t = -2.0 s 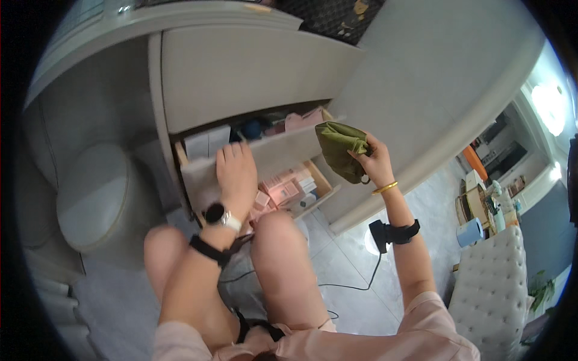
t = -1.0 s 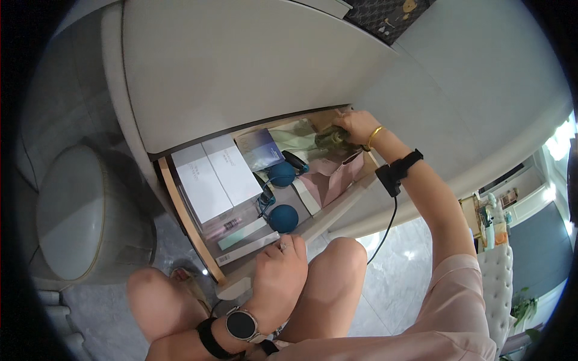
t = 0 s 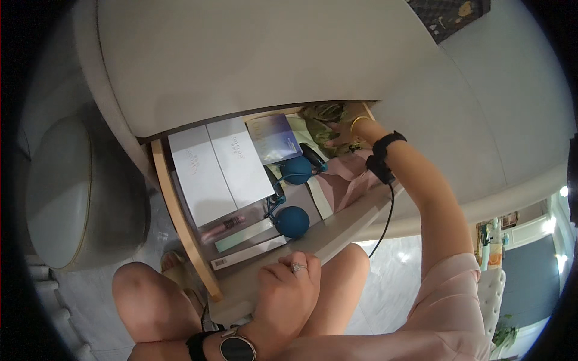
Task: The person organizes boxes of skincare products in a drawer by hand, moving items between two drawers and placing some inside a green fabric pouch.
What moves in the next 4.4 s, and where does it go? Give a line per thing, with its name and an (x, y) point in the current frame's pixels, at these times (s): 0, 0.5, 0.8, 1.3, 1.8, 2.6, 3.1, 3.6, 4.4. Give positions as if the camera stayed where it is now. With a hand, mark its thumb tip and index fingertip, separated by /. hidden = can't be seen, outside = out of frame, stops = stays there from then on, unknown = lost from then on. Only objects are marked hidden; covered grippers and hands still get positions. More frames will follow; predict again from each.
wooden drawer with beige front: (269, 200) (269, 200) (269, 200) (269, 200) (269, 200) (269, 200) (269, 200) (269, 200) (303, 204)
left hand: (294, 273)/(293, 263) (300, 273)/(298, 263) (300, 275)/(298, 263) (294, 269)/(294, 252) (324, 285)/(332, 259) (329, 307)/(335, 291) (320, 292)/(327, 271) (313, 289)/(322, 269) (297, 254)/(313, 248)
right hand: (326, 143)/(328, 120) (334, 146)/(327, 117) (329, 144)/(336, 125) (356, 183)/(350, 161) (355, 222)/(349, 206) (272, 244)/(258, 228) (283, 163)/(274, 132) (297, 164)/(287, 134) (420, 196)/(414, 192)

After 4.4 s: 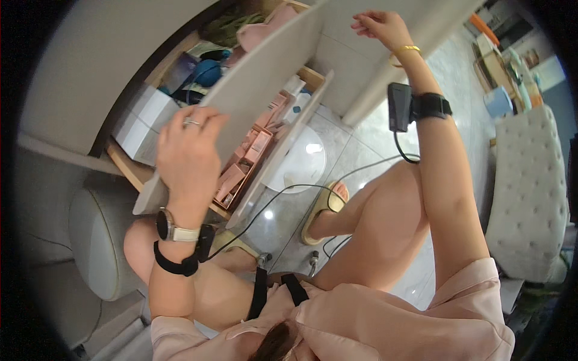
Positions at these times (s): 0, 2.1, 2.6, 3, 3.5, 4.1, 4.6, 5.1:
wooden drawer with beige front: (221, 95) (178, 80) stops
tall pink skincare box: hidden (216, 130) (226, 72) (234, 57) (241, 64) (239, 82) (255, 91) (248, 96)
pink skincare box with gray label: hidden hidden hidden hidden hidden hidden (268, 108) (263, 121)
left hand: (207, 133)/(220, 118) (116, 115)/(129, 96) (164, 90)/(171, 87) (223, 72)/(233, 79) (241, 84)/(249, 82) (244, 83)/(250, 84) (207, 58)/(204, 54) (360, 145)/(363, 129)
right hand: (357, 15)/(351, 18) (226, 133)/(222, 117) (234, 79)/(225, 67) (241, 22)/(232, 31) (233, 9)/(229, 11) (254, 60)/(223, 49) (275, 95)/(265, 91) (275, 114)/(261, 108)

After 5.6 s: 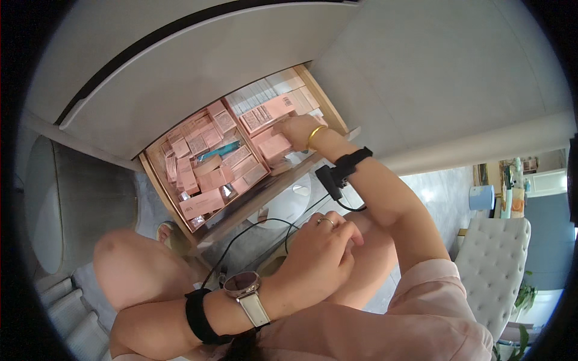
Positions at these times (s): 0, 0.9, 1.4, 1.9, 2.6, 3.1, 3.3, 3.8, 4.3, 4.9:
slim white and teal box: (219, 152) (219, 152) (219, 152) (219, 152) (219, 152) (217, 152) (217, 149) (212, 152) (226, 85) (260, 105)
left hand: (343, 249)/(354, 239) (341, 263)/(351, 255) (335, 258)/(346, 251) (343, 256)/(351, 247) (337, 253)/(348, 245) (318, 240)/(326, 236) (322, 246)/(331, 240) (292, 242)/(300, 237) (172, 113)/(184, 102) (246, 88)/(275, 84)
right hand: (291, 140)/(280, 132) (315, 144)/(308, 136) (316, 136)/(314, 135) (288, 154)/(287, 140) (294, 135)/(290, 125) (242, 143)/(242, 139) (235, 152)/(232, 147) (233, 146)/(233, 143) (254, 95)/(252, 101) (276, 130)/(257, 118)

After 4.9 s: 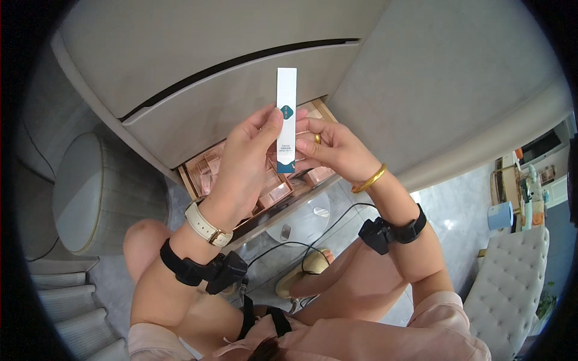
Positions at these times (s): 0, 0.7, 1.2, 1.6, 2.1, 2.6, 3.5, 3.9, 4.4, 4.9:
slim white and teal box: (286, 120) (288, 116) (267, 111) (264, 101) (247, 89) (289, 113) (301, 122) (314, 100) (345, 72) (332, 46)
left hand: (277, 110)/(296, 109) (272, 107)/(287, 106) (263, 110)/(273, 105) (278, 102)/(274, 91) (280, 120)/(269, 99) (284, 132)/(278, 110) (297, 127)/(292, 117) (298, 117)/(286, 99) (295, 111)/(286, 93) (281, 105)/(272, 85)
right hand: (297, 140)/(283, 134) (293, 133)/(281, 131) (285, 132)/(274, 130) (282, 134)/(266, 127) (292, 120)/(289, 91) (304, 127)/(296, 105) (310, 112)/(304, 102) (320, 92)/(304, 85) (313, 106)/(320, 81) (306, 111)/(320, 104)

